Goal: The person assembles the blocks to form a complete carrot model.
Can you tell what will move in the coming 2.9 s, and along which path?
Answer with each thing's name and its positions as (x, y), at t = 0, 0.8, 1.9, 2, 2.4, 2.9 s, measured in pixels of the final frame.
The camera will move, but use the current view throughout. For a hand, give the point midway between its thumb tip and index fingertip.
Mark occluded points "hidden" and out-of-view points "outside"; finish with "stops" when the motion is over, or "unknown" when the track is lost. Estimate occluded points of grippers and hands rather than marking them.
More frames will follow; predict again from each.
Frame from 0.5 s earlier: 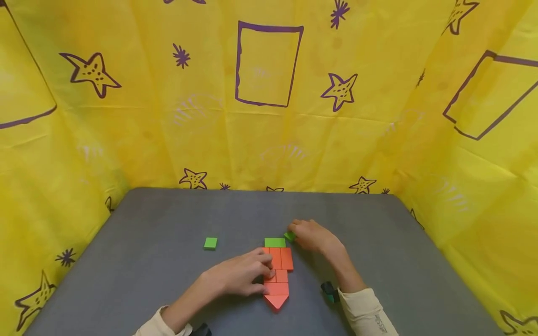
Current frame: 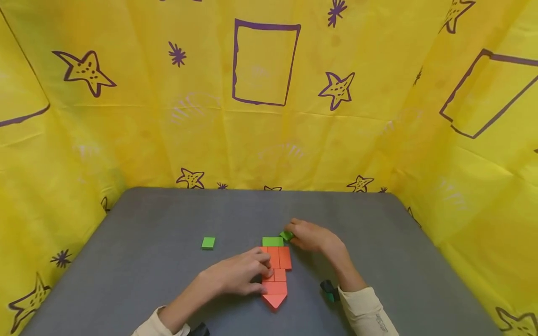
small green square block: (208, 243) (208, 243) (212, 242) (221, 238) (254, 231) (259, 235)
left hand: (266, 291) (265, 291) (211, 247) (219, 242) (252, 233) (257, 238)
right hand: (287, 240) (283, 254) (280, 260) stops

